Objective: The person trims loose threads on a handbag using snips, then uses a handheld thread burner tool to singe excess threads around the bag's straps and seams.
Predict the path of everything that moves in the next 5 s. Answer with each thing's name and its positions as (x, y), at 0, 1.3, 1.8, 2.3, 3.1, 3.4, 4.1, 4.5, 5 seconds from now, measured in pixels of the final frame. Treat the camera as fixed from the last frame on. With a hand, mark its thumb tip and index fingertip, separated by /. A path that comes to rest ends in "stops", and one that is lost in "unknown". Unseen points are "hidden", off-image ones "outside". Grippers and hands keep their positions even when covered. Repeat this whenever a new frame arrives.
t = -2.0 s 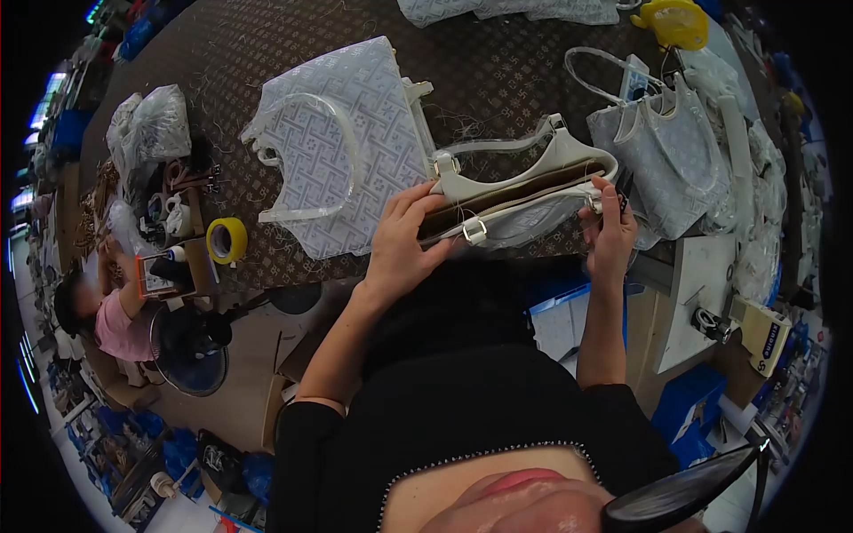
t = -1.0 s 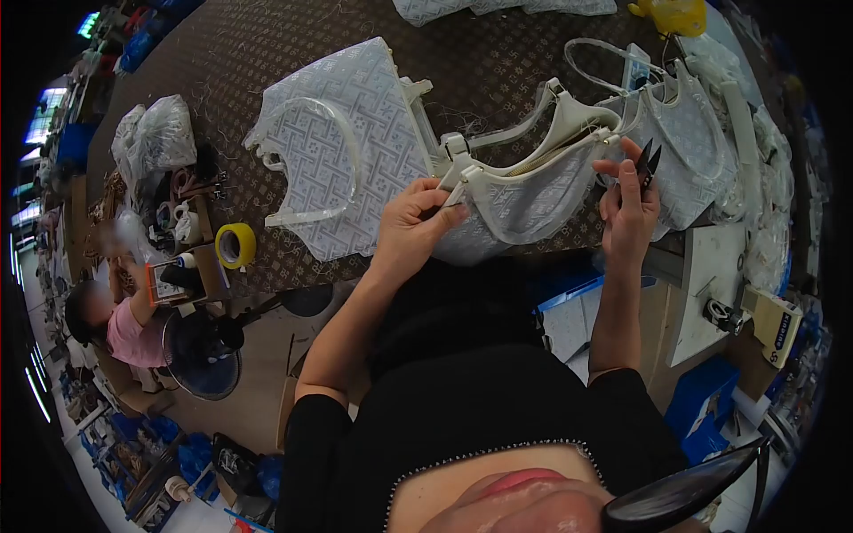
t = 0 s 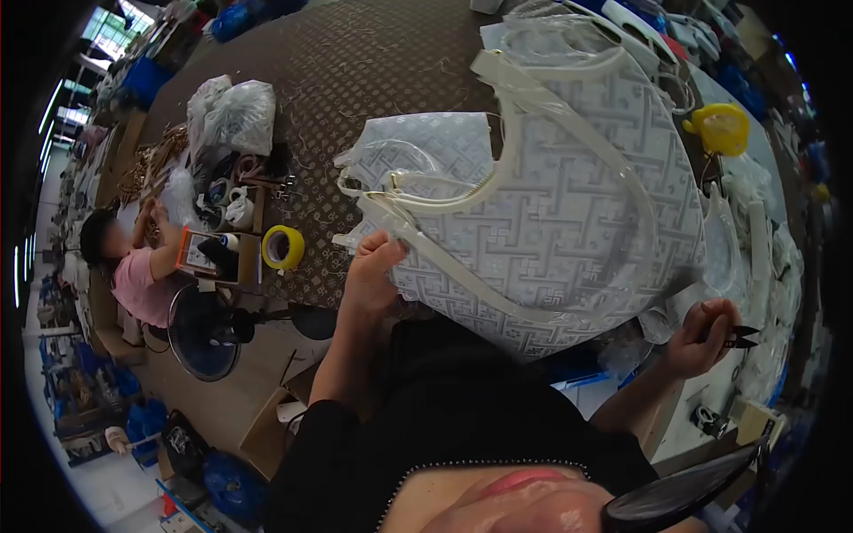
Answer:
white patterned handbag: (560, 227) (433, 217) (419, 191) stops
black thread snips: (736, 337) (548, 214) (594, 227) (670, 176) (339, 294) (364, 298) (509, 340) (244, 285) (275, 238)
left hand: (393, 245)/(414, 229) (362, 218)/(369, 206) (345, 213)/(351, 201) (427, 207)/(424, 191) (364, 288)/(368, 279) (380, 307)/(383, 300) (506, 345)/(506, 311) (266, 281)/(263, 277) (281, 232)/(272, 229)
right hand: (728, 321)/(723, 297) (542, 214)/(538, 199) (586, 222)/(578, 207) (644, 184)/(626, 173) (576, 218)/(573, 203) (563, 249)/(553, 239) (521, 318)/(486, 294) (551, 283)/(521, 262) (532, 323)/(522, 311)

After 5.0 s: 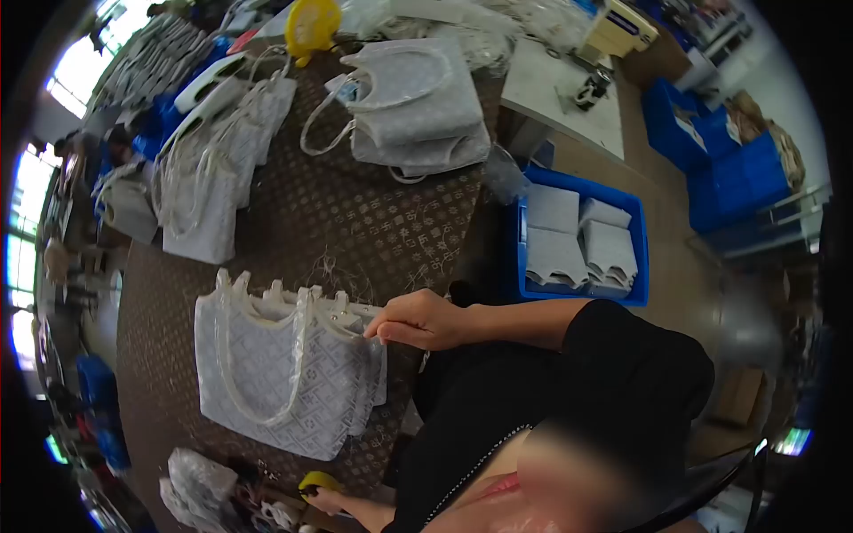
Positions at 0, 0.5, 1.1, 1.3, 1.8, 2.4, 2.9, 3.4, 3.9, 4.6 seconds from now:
white patterned handbag: (273, 373) (273, 373) (273, 373) (273, 373) (273, 373) (273, 373) (273, 373) (273, 373) (273, 373) (231, 395)
cream and silver thread burner: hidden (560, 100) (560, 100) (559, 98) (543, 100) (443, 350) (401, 414) (346, 395) (354, 255) (381, 156)
left hand: (308, 483)/(304, 490) (292, 457)/(287, 463) (446, 422)/(448, 423) (467, 337)/(460, 345) (507, 166)/(492, 165) (449, 338)/(445, 324) (391, 419)/(387, 402) (347, 402)/(337, 388) (349, 325)/(301, 339) (218, 348)/(188, 285)
right hand: (382, 332)/(372, 336) (471, 241)/(459, 242) (562, 113)/(574, 107) (561, 111)/(570, 112) (544, 113)/(541, 113) (471, 317)/(480, 331) (413, 368)/(446, 383) (377, 315)/(365, 323) (362, 235)/(333, 258) (399, 138)/(367, 144)

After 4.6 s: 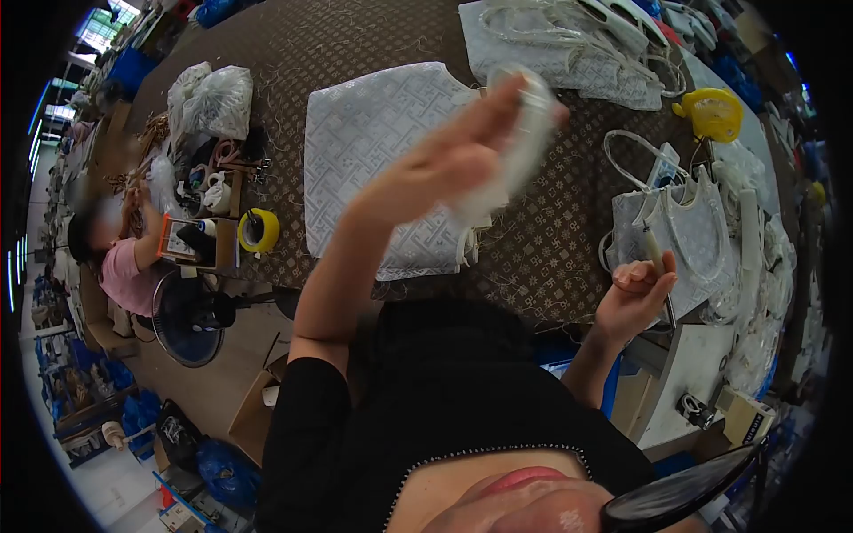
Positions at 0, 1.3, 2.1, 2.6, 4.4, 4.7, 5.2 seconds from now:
white patterned handbag: (377, 147) (366, 183) (396, 173) (406, 155) hidden (399, 166) (398, 166)
cream and silver thread burner: (660, 270) (538, 243) (560, 248) (567, 236) (538, 231) stops
left hand: (487, 156)/(527, 86) (429, 271)/(419, 220) (482, 231)/(479, 184) (481, 209)/(494, 190) unknown
right hand: (673, 283)/(663, 247) (567, 231)/(514, 226) (589, 239)/(543, 227) (563, 225)/(552, 216) (509, 226)/(513, 215) stops

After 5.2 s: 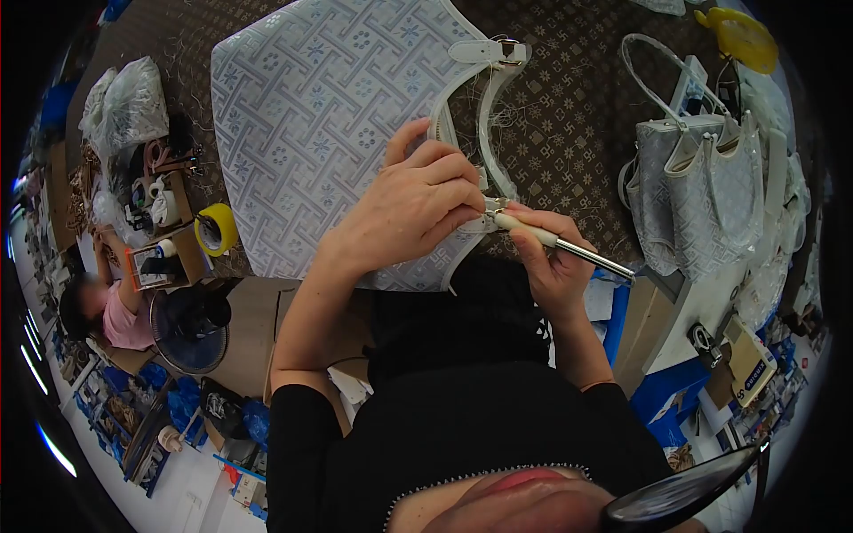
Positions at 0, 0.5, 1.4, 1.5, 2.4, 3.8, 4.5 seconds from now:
white patterned handbag: (338, 142) (337, 142) (335, 140) (334, 141) (348, 137) (358, 136) (347, 133)
cream and silver thread burner: (558, 243) (558, 243) (579, 241) (575, 242) (558, 279) (501, 209) (583, 233)
right hand: (511, 233)/(520, 213) (511, 234)/(518, 215) (545, 234)/(540, 220) (538, 237)/(538, 221) (529, 270)/(512, 267) (485, 224)/(483, 232) (565, 227)/(548, 204)

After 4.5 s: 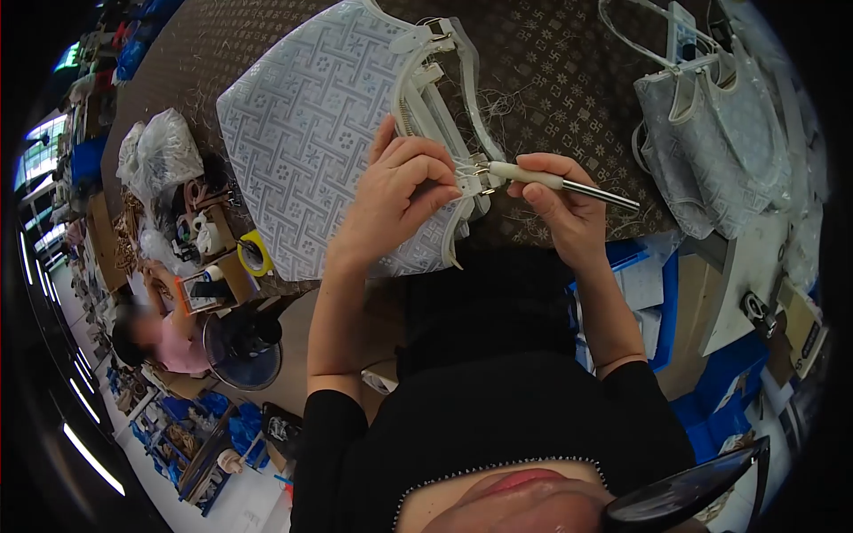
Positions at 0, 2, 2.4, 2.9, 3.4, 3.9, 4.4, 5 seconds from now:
white patterned handbag: (327, 140) (322, 152) (322, 155) (322, 155) (328, 148) (308, 139) (299, 124) (298, 126)
cream and silver thread burner: (560, 184) (540, 175) (538, 175) (539, 175) (579, 145) (548, 70) (501, 43) (491, 12)
left hand: (455, 193)/(443, 185) (455, 197)/(444, 189) (455, 197)/(444, 189) (454, 195)/(443, 189) (302, 99)/(267, 69) (421, 55)/(407, 38) (398, 56)/(395, 48) (398, 57)/(394, 50)
right hand: (536, 181)/(518, 164) (501, 184)/(498, 173) (498, 182)/(497, 173) (503, 184)/(500, 173) (578, 138)/(546, 147) (530, 61)/(506, 61) (468, 41)/(462, 39) (456, 14)/(453, 14)

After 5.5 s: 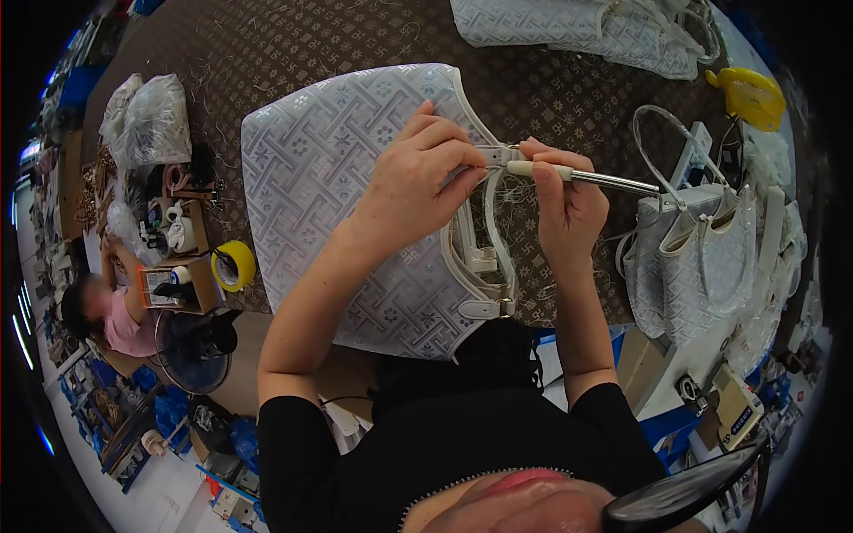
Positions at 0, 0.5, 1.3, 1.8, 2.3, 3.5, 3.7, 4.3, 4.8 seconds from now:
cream and silver thread burner: (576, 175) (572, 173) (572, 174) (591, 164) (595, 169) (574, 164) (581, 164) (600, 165) (648, 249)
left hand: (478, 172)/(478, 163) (478, 172)/(477, 165) (479, 172)/(476, 164) (473, 188)/(468, 168) (495, 141)/(490, 138) unknown
right hand: (540, 167)/(539, 153) (537, 166)/(535, 152) (535, 168)/(535, 152) (579, 157)/(557, 150) (591, 158)/(561, 149) (537, 153)/(536, 140) unknown

